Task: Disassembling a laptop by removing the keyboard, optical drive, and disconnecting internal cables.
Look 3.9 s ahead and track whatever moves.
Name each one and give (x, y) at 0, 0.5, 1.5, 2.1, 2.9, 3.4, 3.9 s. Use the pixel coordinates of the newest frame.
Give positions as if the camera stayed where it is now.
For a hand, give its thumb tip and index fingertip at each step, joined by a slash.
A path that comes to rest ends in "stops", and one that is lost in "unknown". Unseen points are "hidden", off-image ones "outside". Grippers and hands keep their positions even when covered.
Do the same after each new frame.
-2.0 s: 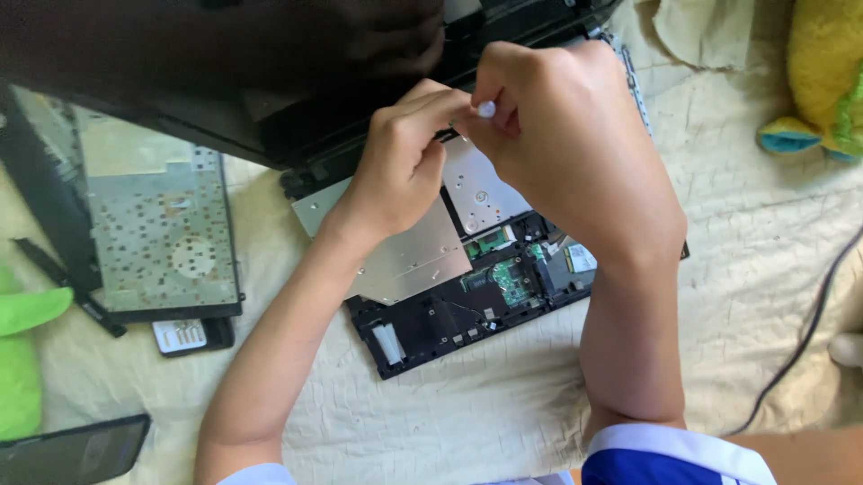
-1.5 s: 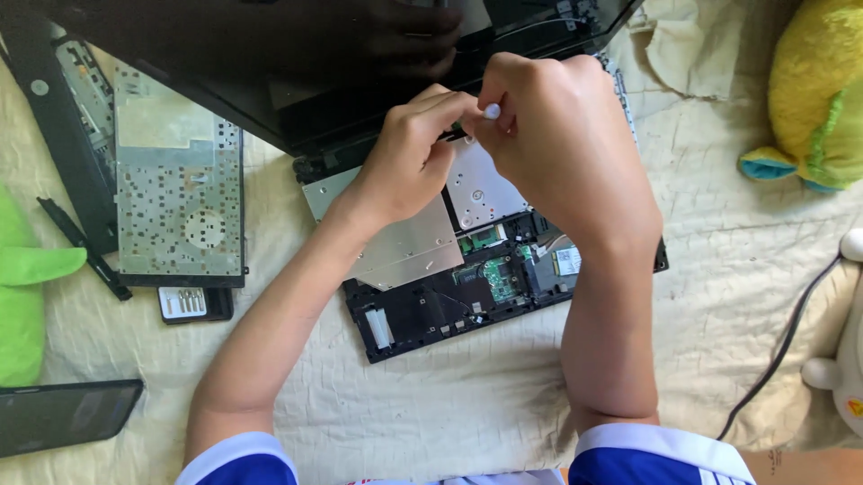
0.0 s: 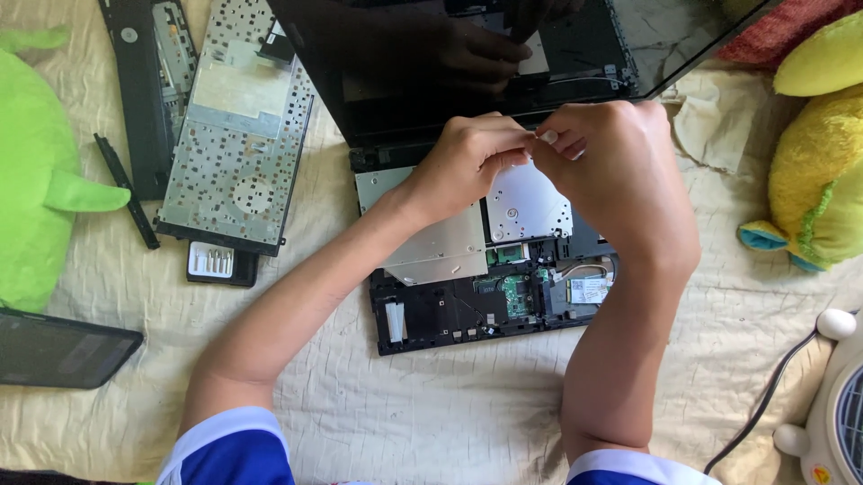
white precision screwdriver: (546, 137) (550, 141) (544, 145) (531, 140) (550, 142) (490, 169) (399, 208)
left hand: (527, 157)/(542, 146) (525, 161)/(544, 148) (533, 164)/(534, 167) (526, 159)/(544, 160) (543, 169)/(549, 159) (498, 193)/(484, 186) (400, 241)/(400, 204)
right hand: (542, 144)/(538, 153) (544, 147)/(554, 171) (566, 153)/(557, 173) (557, 155)/(563, 169) (503, 246)/(538, 200) unknown

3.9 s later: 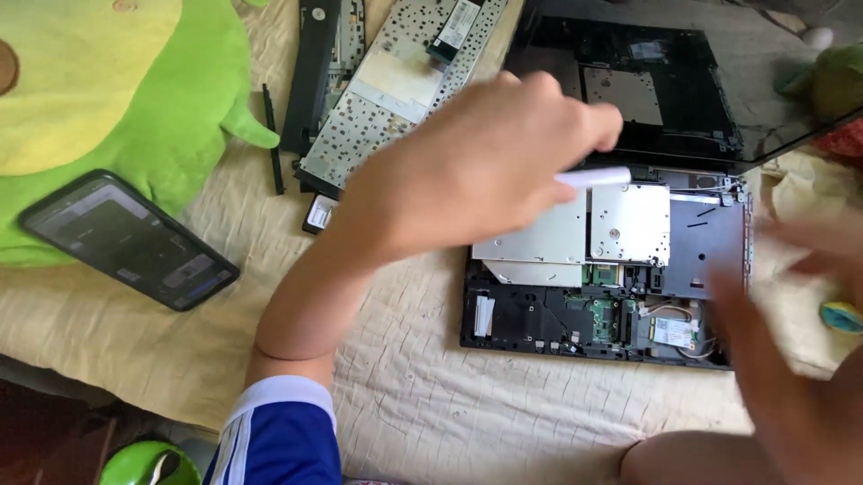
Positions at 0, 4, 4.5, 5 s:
white precision screwdriver: (583, 178) hidden hidden outside
black laptop keyboard with perforated silver back: (402, 81) hidden hidden (847, 159)

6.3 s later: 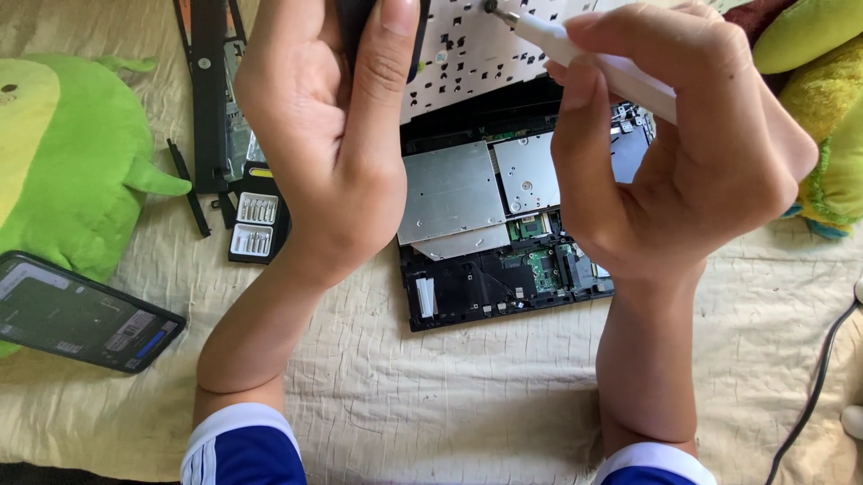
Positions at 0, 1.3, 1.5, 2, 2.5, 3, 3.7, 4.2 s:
white precision screwdriver: (593, 62) (636, 94) (633, 100) (629, 113) (587, 112) (593, 107) (582, 100) (580, 101)
black laptop keyboard with perforated silver back: (499, 47) (558, 38) (559, 37) (567, 38) (544, 33) (534, 29) (515, 33) (509, 35)
left hand: outside/(398, 15) (446, 59)/(441, 9) (444, 61)/(435, 9) (424, 45)/(422, 20) (390, 31)/outside (398, 30)/outside (382, 25)/outside (373, 21)/outside
right hand: (595, 41)/(583, 36) (660, 44)/(647, 18) (643, 59)/(696, 7) (605, 99)/(604, 55) (584, 106)/(575, 55) (591, 106)/(576, 49) (581, 73)/(586, 37) (553, 65)/(568, 47)

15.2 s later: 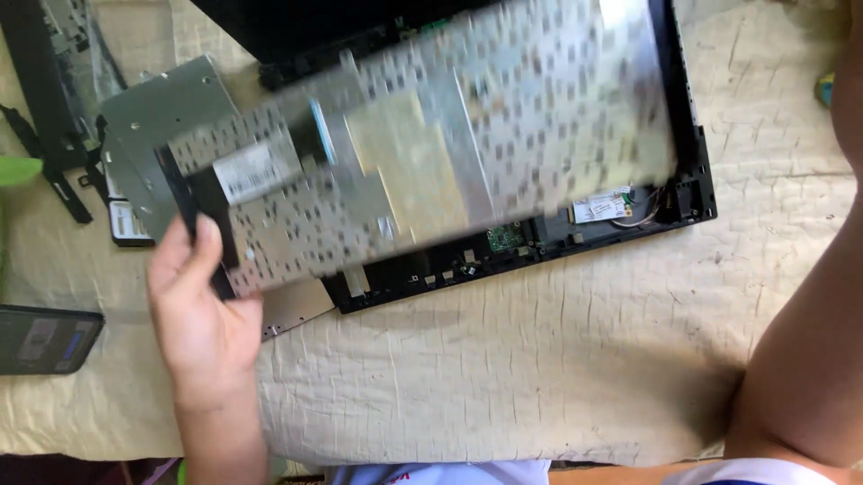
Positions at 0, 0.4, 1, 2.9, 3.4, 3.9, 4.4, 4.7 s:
white precision screwdriver: hidden (695, 24) (580, 119) hidden hidden hidden (616, 76) (592, 32)
black laptop keyboard with perforated silver back: (425, 151) (458, 247) (480, 301) (440, 312) (462, 346) (498, 340) (510, 370) (511, 367)
left hand: (208, 224)/(219, 183) (284, 296)/(285, 253) (314, 387)/(292, 360) (267, 369)/(270, 338) (276, 431)/(279, 365) (305, 433)/(281, 366) (275, 399)/(324, 372) (271, 393)/(303, 375)

